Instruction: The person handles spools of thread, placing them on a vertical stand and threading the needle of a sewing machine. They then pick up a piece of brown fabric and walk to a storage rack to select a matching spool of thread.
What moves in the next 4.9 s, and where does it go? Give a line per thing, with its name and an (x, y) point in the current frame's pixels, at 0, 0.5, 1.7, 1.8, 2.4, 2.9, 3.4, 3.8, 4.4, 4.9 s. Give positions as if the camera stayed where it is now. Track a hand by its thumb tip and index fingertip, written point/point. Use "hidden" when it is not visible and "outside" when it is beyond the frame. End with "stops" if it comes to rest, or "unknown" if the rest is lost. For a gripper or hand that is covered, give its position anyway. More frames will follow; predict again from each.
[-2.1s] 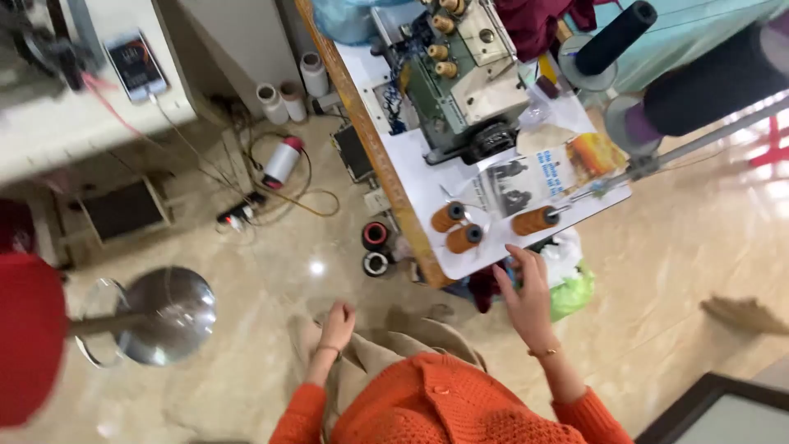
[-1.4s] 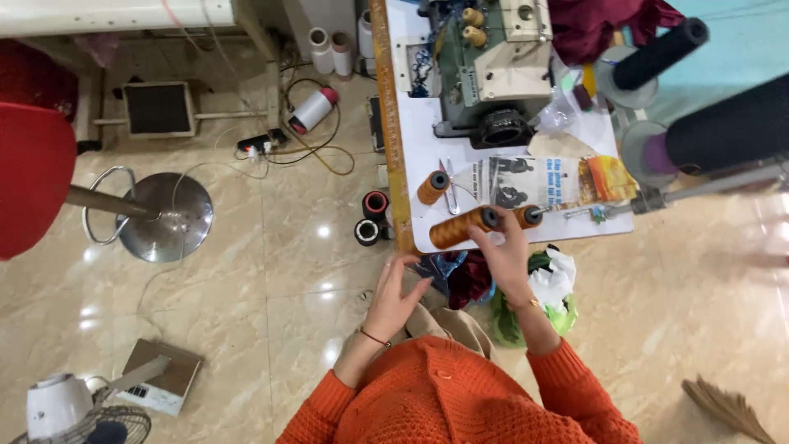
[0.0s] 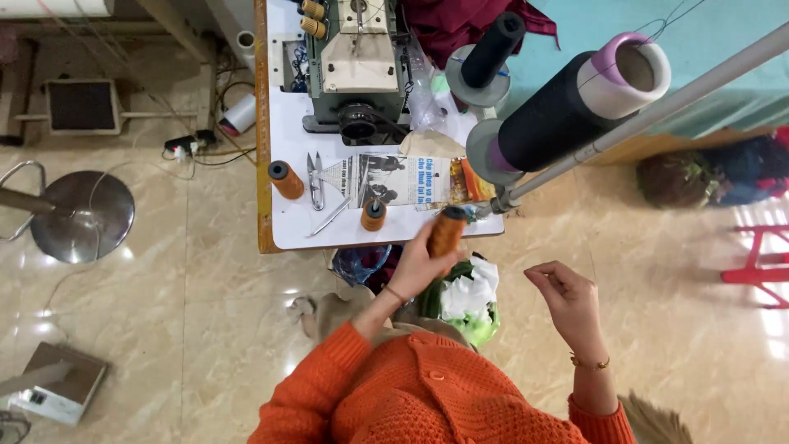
orange thread spool: (446, 232) (445, 215) (471, 218) stops
left hand: (467, 258)/(450, 218) (461, 224)/(451, 196) (567, 275)/(592, 258) (637, 278)/(666, 248) (648, 185)/(665, 194) (657, 175)/(654, 183) (675, 194)/(669, 191) (676, 178)/(666, 188) (728, 159)/(748, 151) (711, 118)/(679, 144)
right hand: (529, 273)/(526, 276) (505, 267)/(501, 264) (528, 241)/(514, 243) (544, 253)/(535, 234) (693, 191)/(675, 192) (684, 172)/(672, 181) outside (640, 198)/(634, 195) outside/(783, 210) (669, 132)/(656, 147)

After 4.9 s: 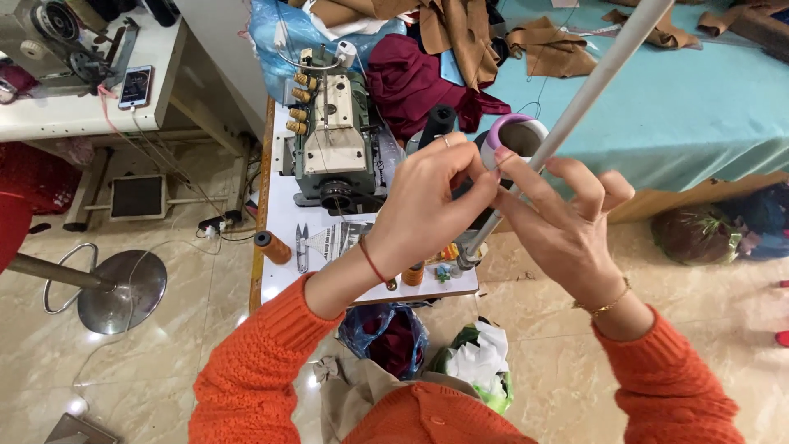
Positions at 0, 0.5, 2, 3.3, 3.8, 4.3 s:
left hand: (493, 169)/(484, 189) (495, 160)/(460, 181) (484, 133)/(458, 151) (513, 260)/(523, 246) (601, 52)/(596, 13) (565, 76)/(523, 105)
right hand: (500, 182)/(495, 194) (517, 167)/(513, 173) (583, 170)/(574, 173) (596, 24)/outside (543, 109)/(552, 139) (578, 98)/(590, 140)

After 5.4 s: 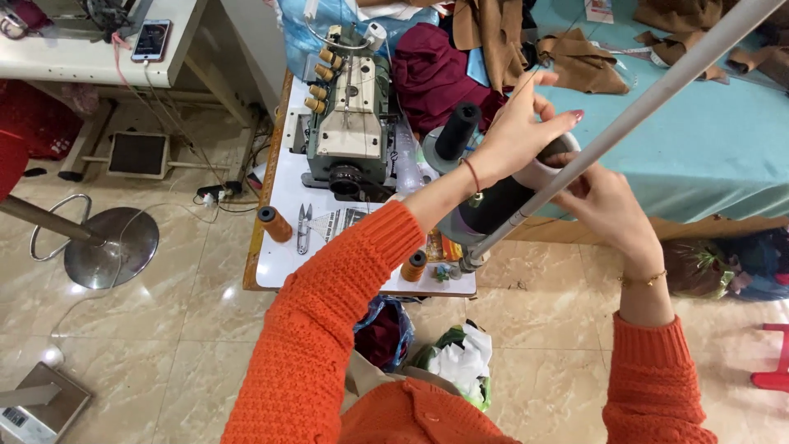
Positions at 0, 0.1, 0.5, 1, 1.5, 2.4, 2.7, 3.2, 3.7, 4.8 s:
orange thread spool: (275, 223) (275, 223) (275, 223) (275, 223) (275, 223) (275, 223) (275, 223) (275, 223) (251, 297) outside
large black thread cone with purple rim: (512, 189) (509, 187) (627, 158) (520, 360) (280, 346) (290, 319) (294, 310) stops
left hand: (579, 114)/(559, 84) (563, 121)/(545, 95) (532, 199)/(531, 145) (314, 361)/(321, 344) outside (235, 436)/(228, 415) (245, 432)/(228, 423) (215, 411)/(215, 415) (152, 377)/(153, 344) outside
right hand: (548, 187)/(549, 172) (554, 181)/(557, 176) (677, 161)/(694, 150) (532, 356)/(556, 353) (283, 355)/(295, 348) (278, 333)/(289, 322) (279, 357)/(287, 357) (226, 248)/(236, 224) (219, 310)/(239, 277) outside

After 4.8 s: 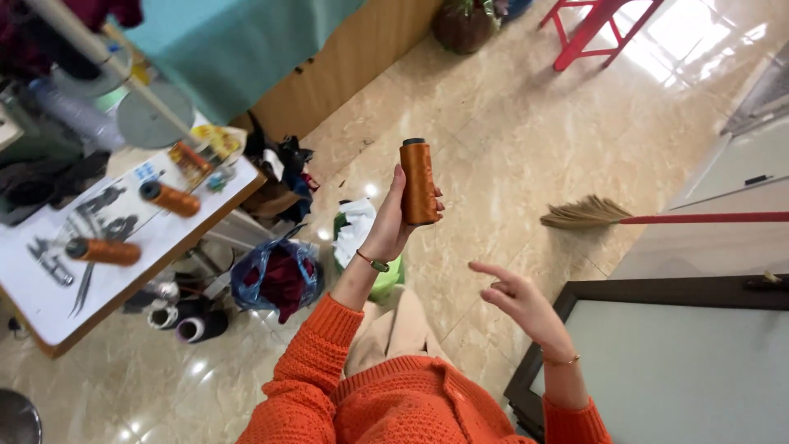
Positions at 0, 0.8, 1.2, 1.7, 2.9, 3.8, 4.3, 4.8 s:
orange thread spool: (418, 181) outside outside (378, 4) outside (131, 66) outside outside
left hand: (397, 169)/(431, 177) outside outside outside/(371, 2) outside (120, 42)/(96, 76) outside outside
right hand: (502, 272)/(490, 255) (495, 27)/(487, 35) outside outside outside/(188, 17) outside outside outside

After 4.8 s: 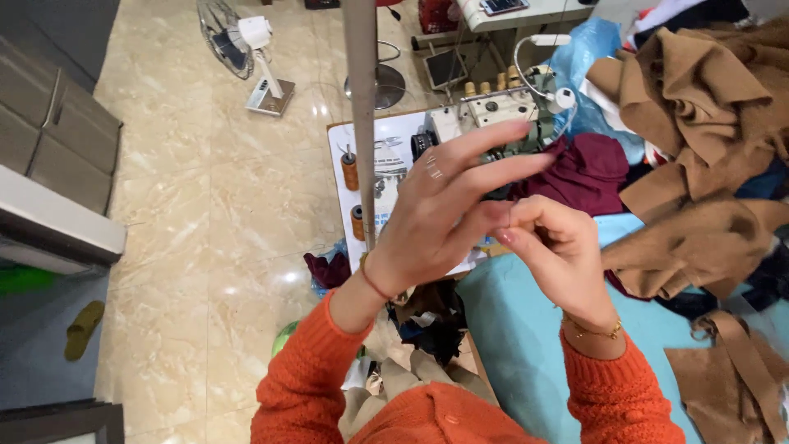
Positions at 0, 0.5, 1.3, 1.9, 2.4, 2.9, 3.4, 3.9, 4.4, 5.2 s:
left hand: (499, 202)/(538, 163) (538, 186)/(551, 196) (502, 157)/(480, 190) (523, 146)/(515, 183) (517, 131)/(510, 166) (524, 146)/(515, 164) (484, 113)/(498, 137) (488, 114)/(495, 146) (501, 132)/(502, 159) (546, 220)/(528, 198)
right hand: (500, 229)/(507, 237) (582, 169)/(576, 176) (519, 169)/(523, 186) (566, 173)/(571, 213) (525, 148)/(539, 167) (542, 154)/(558, 186) (450, 355)/(438, 323) (528, 253)/(522, 265) (528, 222)/(520, 235) (614, 218)/(539, 191)

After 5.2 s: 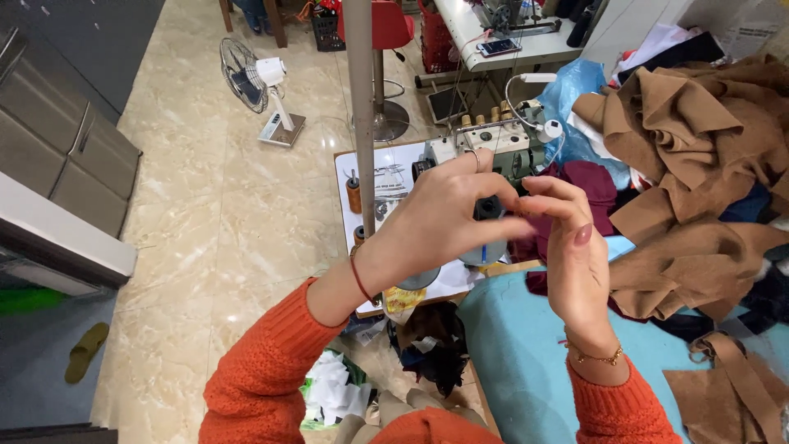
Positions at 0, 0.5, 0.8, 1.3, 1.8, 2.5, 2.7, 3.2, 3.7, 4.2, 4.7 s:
left hand: (529, 231)/(513, 212) (496, 200)/(482, 205) (507, 206)/(500, 186) (497, 170)/(504, 171) (517, 179)/(527, 181) (520, 168)/(514, 163) (544, 183)/(544, 185) (484, 148)/(465, 166) (490, 131)/(473, 151) (504, 122)/(506, 137) (511, 120)/(483, 139)
right hand: (586, 226)/(524, 206) (629, 220)/(635, 210) (495, 241)/(499, 245) (495, 280)/(510, 289) (485, 217)/(468, 206) (670, 209)/(650, 216) (659, 192)/(647, 206) (499, 156)/(501, 180) (509, 139)/(514, 146) (539, 159)/(544, 128) (575, 122)/(566, 131)

